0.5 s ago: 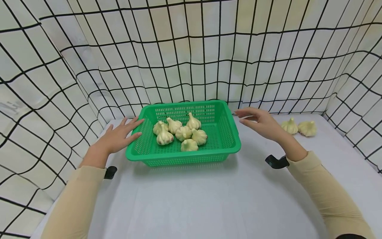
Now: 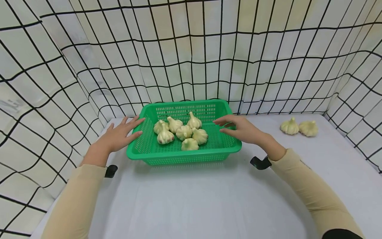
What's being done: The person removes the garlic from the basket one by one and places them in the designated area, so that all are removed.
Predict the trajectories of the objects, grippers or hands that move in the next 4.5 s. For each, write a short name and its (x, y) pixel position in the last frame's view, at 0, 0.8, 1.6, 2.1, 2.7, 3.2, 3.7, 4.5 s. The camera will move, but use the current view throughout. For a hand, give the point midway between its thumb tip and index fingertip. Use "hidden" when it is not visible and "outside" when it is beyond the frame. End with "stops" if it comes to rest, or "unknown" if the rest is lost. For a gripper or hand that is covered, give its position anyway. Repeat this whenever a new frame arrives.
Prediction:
white garlic bulb: (200, 136) (200, 136) (201, 137) (202, 140) (202, 139) (202, 136) (207, 132) (221, 128)
right hand: (210, 127) (194, 133) (195, 137) (195, 139) (195, 137) (196, 135) (202, 132) (217, 128)

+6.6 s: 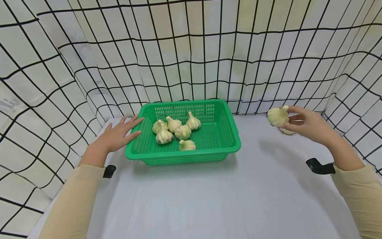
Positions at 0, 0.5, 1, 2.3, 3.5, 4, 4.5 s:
white garlic bulb: (278, 117) (297, 114) (314, 112) (327, 128) stops
right hand: (273, 119) (293, 116) (309, 114) (323, 128) (321, 129) unknown

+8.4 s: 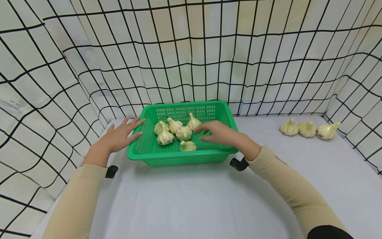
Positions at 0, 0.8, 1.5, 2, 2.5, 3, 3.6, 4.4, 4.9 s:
white garlic bulb: (189, 146) (187, 146) (187, 145) (188, 145) (191, 144) (195, 142) (202, 137) (221, 131) (233, 126)
right hand: (190, 136) (180, 146) (182, 148) (180, 146) (183, 143) (189, 142) (196, 137) (212, 132) (226, 127)

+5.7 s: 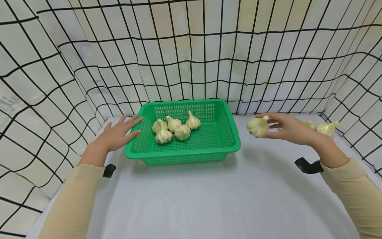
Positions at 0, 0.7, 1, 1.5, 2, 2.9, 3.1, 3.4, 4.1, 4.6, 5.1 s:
white garlic bulb: (258, 127) (276, 130) (282, 131) (290, 134) (293, 137) (299, 140) stops
right hand: (250, 128) (267, 130) (273, 131) (281, 133) (284, 137) (291, 139) (289, 139) (288, 140) (290, 141) (289, 140) (293, 141)

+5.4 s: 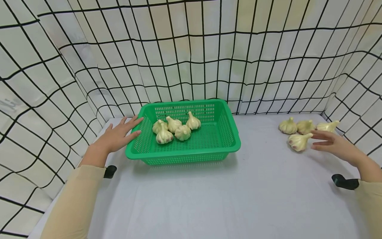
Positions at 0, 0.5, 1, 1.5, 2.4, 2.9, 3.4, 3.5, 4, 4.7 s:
right hand: (301, 138) (309, 129) (297, 122) (278, 114) (237, 99) (215, 92) (199, 97) (196, 98) (190, 111) (184, 120)

